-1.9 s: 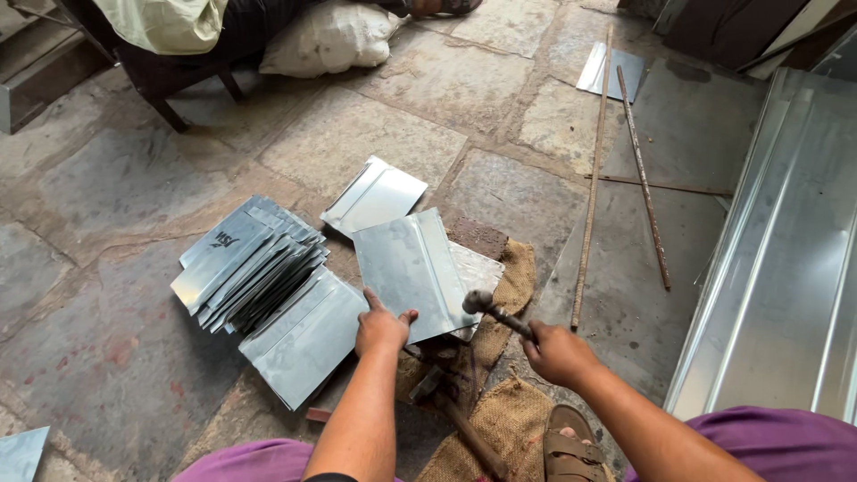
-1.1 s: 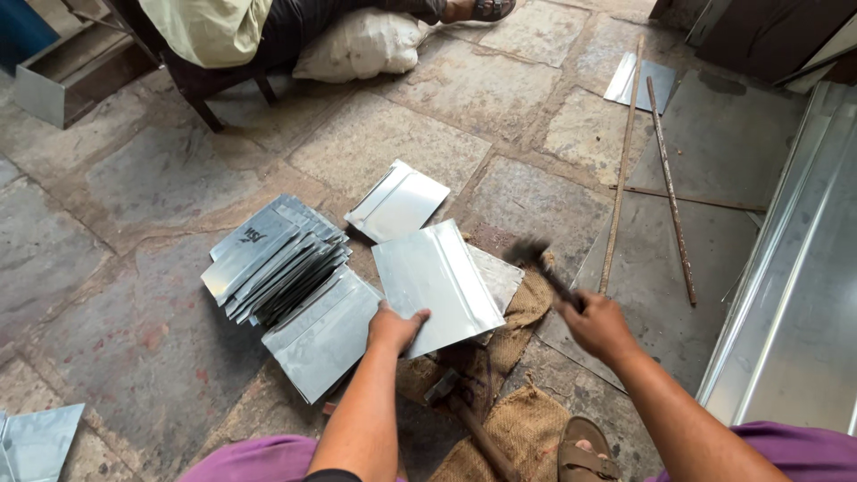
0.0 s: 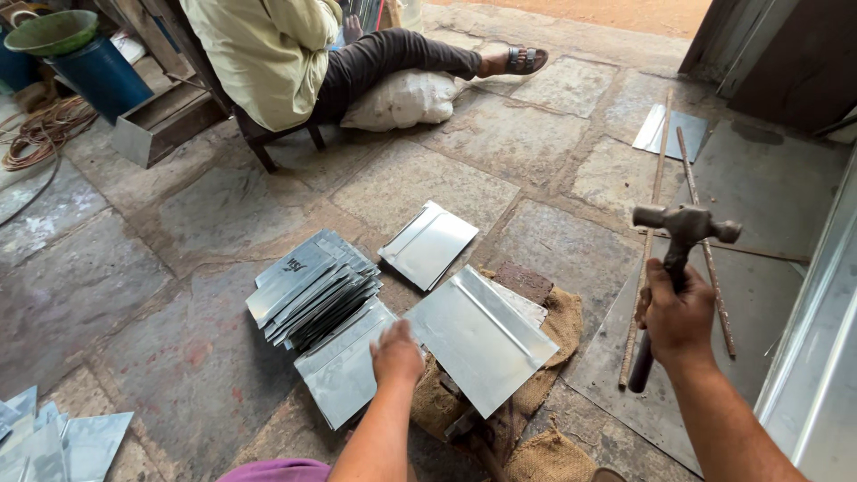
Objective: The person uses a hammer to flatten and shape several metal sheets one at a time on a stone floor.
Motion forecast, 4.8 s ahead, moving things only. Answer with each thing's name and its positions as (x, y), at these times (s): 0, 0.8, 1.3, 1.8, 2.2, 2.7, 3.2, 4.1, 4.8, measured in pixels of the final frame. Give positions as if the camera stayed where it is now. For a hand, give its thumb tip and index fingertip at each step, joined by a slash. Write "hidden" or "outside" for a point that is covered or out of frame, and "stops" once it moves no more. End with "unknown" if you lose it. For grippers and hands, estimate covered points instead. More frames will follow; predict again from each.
ball-peen hammer: (674, 262) (604, 282) (597, 288) (588, 299) (766, 328) (563, 325) (548, 327) (521, 367) (514, 333)
ridged galvanized metal sheet: (479, 337) (476, 336) (466, 332) (465, 326) (473, 326) (472, 326) (471, 328) stops
left hand: (414, 342)/(405, 319) (458, 364)/(437, 365) (442, 349)/(413, 339) (454, 358)/(413, 344) (469, 368)/(419, 341) (467, 370)/(418, 341) (466, 368)/(417, 338) (465, 374)/(414, 338) (464, 381)/(415, 342)
right hand: (651, 262)/(651, 281) (585, 281)/(589, 298) (581, 290)/(586, 306) (575, 308)/(580, 318) (706, 366)/(693, 340) (558, 340)/(556, 323) (546, 344)/(547, 332) (523, 384)/(525, 366) (521, 358)/(521, 336)

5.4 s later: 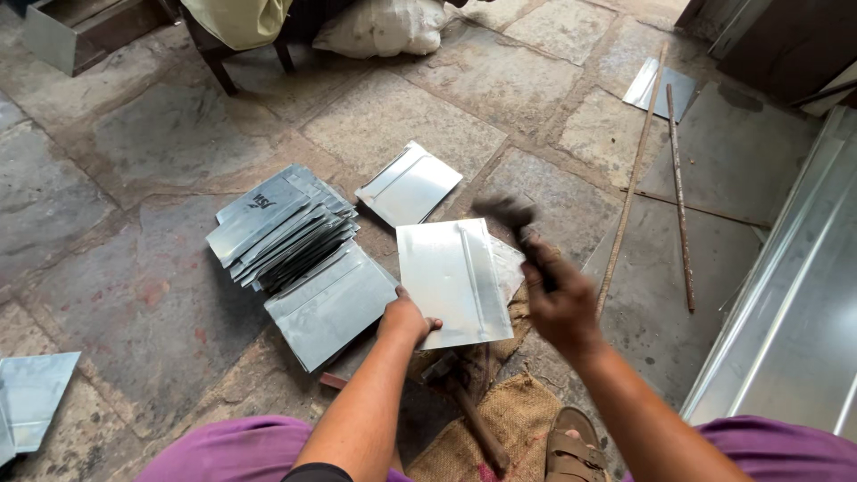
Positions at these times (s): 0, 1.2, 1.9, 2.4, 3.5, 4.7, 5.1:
ball-peen hammer: (529, 249) (533, 232) (520, 268) (529, 250) (523, 240) (507, 260) (516, 215)
ridged galvanized metal sheet: (453, 283) (453, 286) (453, 292) (455, 298) (453, 302) (451, 306) (453, 309)
left hand: (441, 323)/(393, 285) (441, 328)/(393, 291) (440, 335)/(393, 294) (438, 340)/(393, 296) (436, 346)/(391, 299) (434, 352)/(388, 299) (436, 354)/(392, 301)
right hand: (528, 268)/(526, 255) (528, 254)/(536, 227) (510, 279)/(505, 269) (521, 263)/(535, 232) (511, 258)/(514, 232) (502, 277)/(498, 256) (512, 238)/(515, 215)

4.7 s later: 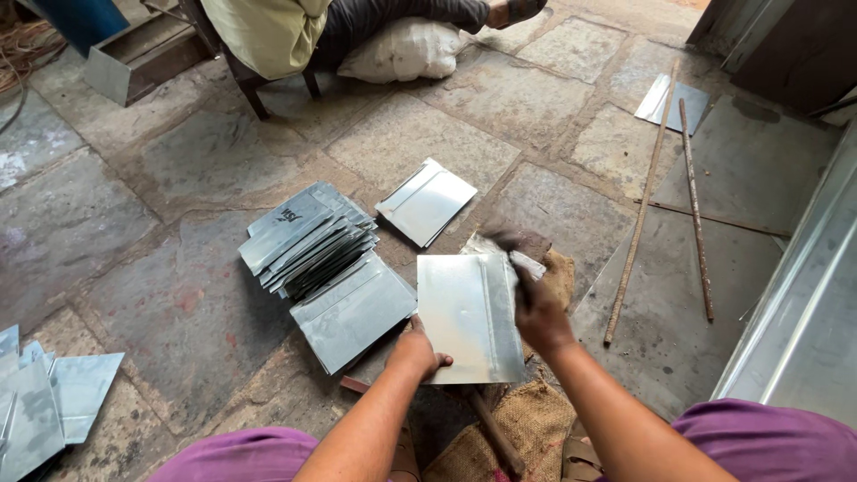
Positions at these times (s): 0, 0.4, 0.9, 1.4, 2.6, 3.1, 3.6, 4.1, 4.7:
ball-peen hammer: (522, 272) (531, 227) (508, 254) (573, 243) (670, 221) (523, 310) (524, 319) (568, 298) (550, 309)
ridged galvanized metal sheet: (467, 317) (470, 321) (470, 321) (477, 304) (457, 270) (453, 267) (458, 269) stops
left hand: (451, 363)/(405, 311) (452, 365)/(409, 313) (450, 366)/(411, 315) (450, 306)/(447, 315) (453, 290)/(400, 275) (454, 301)/(400, 269) (455, 305)/(403, 268) (455, 303)/(405, 268) (455, 305)/(406, 275)
right hand: (517, 288)/(513, 268) (526, 249)/(529, 227) (508, 275)/(512, 255) (563, 245)/(557, 243) (642, 248)/(654, 225) (529, 326)/(531, 303) (532, 337)/(530, 320) (555, 308)/(552, 292) (540, 323)/(544, 307)

